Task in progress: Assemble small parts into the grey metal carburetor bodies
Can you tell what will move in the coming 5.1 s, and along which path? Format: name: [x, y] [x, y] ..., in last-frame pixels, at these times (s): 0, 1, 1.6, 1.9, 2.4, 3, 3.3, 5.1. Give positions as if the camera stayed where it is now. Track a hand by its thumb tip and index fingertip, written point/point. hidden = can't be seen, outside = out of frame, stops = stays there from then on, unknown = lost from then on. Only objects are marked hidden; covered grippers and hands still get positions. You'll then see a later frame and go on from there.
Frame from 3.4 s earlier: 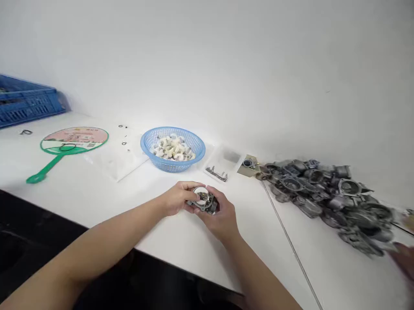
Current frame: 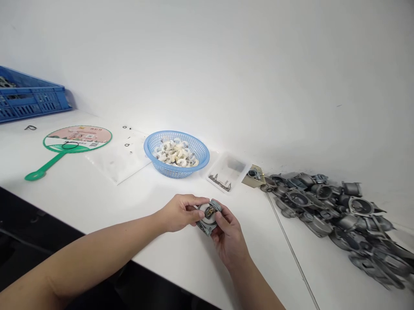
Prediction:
grey metal carburetor body with white float: [208, 216] [208, 211] [208, 212] [207, 211] [205, 209] [203, 202] [204, 203] [200, 198]
left hand: [206, 213]/[211, 202] [208, 213]/[207, 205] [207, 210]/[207, 203] [207, 209]/[210, 203] [204, 203]/[207, 205] [201, 199]/[203, 202] [200, 200]/[204, 202] [197, 194]/[200, 195]
right hand: [215, 209]/[212, 201] [211, 214]/[214, 199] [211, 213]/[215, 198] [211, 213]/[215, 198] [216, 210]/[214, 198] [229, 185]/[226, 185] [220, 178]/[218, 176] unknown

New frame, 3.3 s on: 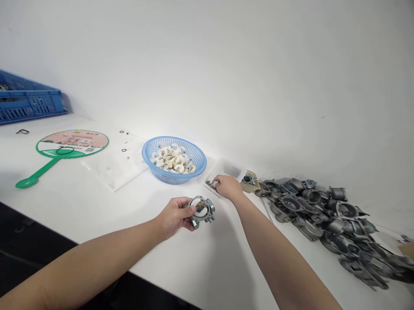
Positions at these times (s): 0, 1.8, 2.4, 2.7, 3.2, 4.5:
thin metal hinge pin: hidden hidden [221, 209] [213, 209] [209, 206] [208, 207]
left hand: [198, 207]/[201, 208] [195, 201]/[197, 201] [192, 198]/[194, 203] [194, 200]/[197, 206] stops

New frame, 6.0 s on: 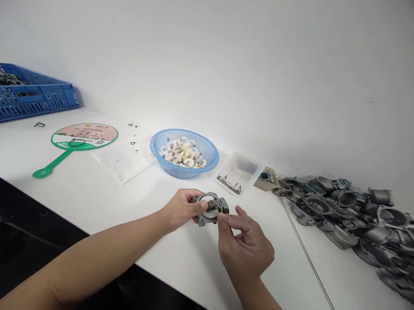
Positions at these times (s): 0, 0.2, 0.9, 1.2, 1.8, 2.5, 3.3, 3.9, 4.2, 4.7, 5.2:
grey metal carburetor body with white float: [211, 208] [211, 210] [209, 218] [209, 218] [211, 217] [213, 218] stops
left hand: [208, 202]/[212, 205] [209, 205]/[212, 207] [208, 206]/[212, 214] [208, 204]/[213, 203] [213, 232]/[216, 204] [214, 230]/[221, 203] [214, 234]/[222, 207] stops
right hand: [221, 215]/[226, 224] [221, 217]/[226, 226] [215, 229]/[219, 207] [214, 230]/[216, 207] [217, 229]/[221, 206] [218, 229]/[223, 206] [219, 226]/[222, 213] [219, 228]/[222, 212] [221, 228]/[223, 213] stops

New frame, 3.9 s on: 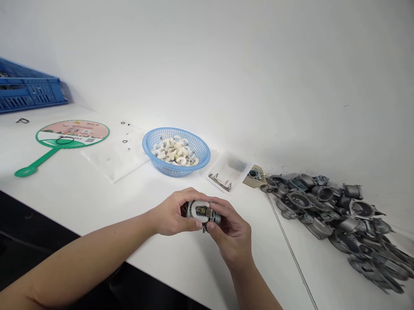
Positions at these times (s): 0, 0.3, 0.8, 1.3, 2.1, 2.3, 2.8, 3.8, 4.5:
left hand: [204, 227]/[211, 201] [203, 228]/[212, 202] [203, 229]/[212, 202] [204, 229]/[212, 202] [204, 229]/[211, 202] [204, 230]/[211, 202] [203, 229]/[211, 201] [201, 218]/[204, 194] [193, 230]/[203, 196]
right hand: [208, 221]/[211, 205] [210, 221]/[212, 207] [210, 220]/[213, 207] [210, 222]/[212, 208] [210, 221]/[211, 208] [210, 221]/[212, 208] [211, 221]/[212, 207] [206, 218]/[207, 199] [202, 227]/[202, 215]

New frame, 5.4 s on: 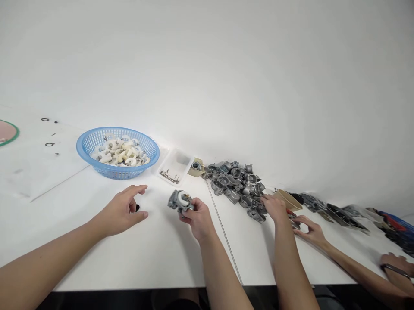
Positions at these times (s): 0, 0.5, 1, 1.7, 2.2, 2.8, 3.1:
grey metal carburetor body with white float: [181, 202] [239, 207] [240, 208] [242, 212] [237, 207] stops
small black tool with metal tip: [137, 208] [134, 208] [133, 208] [133, 208] [131, 202] [136, 192] [135, 190]
left hand: [146, 210]/[148, 189] [145, 211]/[147, 194] [144, 209]/[145, 196] [143, 209]/[145, 197] [143, 203]/[144, 195] [147, 195]/[148, 185] [147, 192]/[147, 184]
right hand: [183, 211]/[189, 205] [237, 204]/[236, 203] [234, 209]/[238, 210] [234, 208]/[237, 215] [209, 212]/[222, 203] [147, 192]/[150, 186] [147, 189]/[150, 186]

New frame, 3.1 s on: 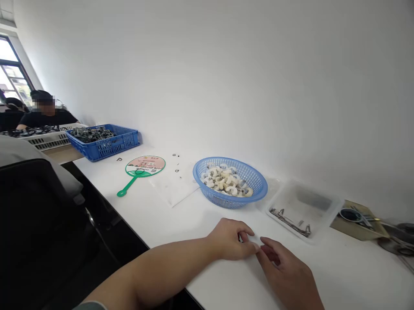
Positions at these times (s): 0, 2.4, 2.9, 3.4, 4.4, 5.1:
small black tool with metal tip: [241, 239] [244, 255] [244, 255] [242, 253] [242, 254] [248, 254]
left hand: [259, 249]/[255, 236] [253, 264]/[251, 255] [253, 263]/[251, 256] [251, 263]/[250, 254] [241, 261]/[250, 257] [241, 254]/[247, 251]

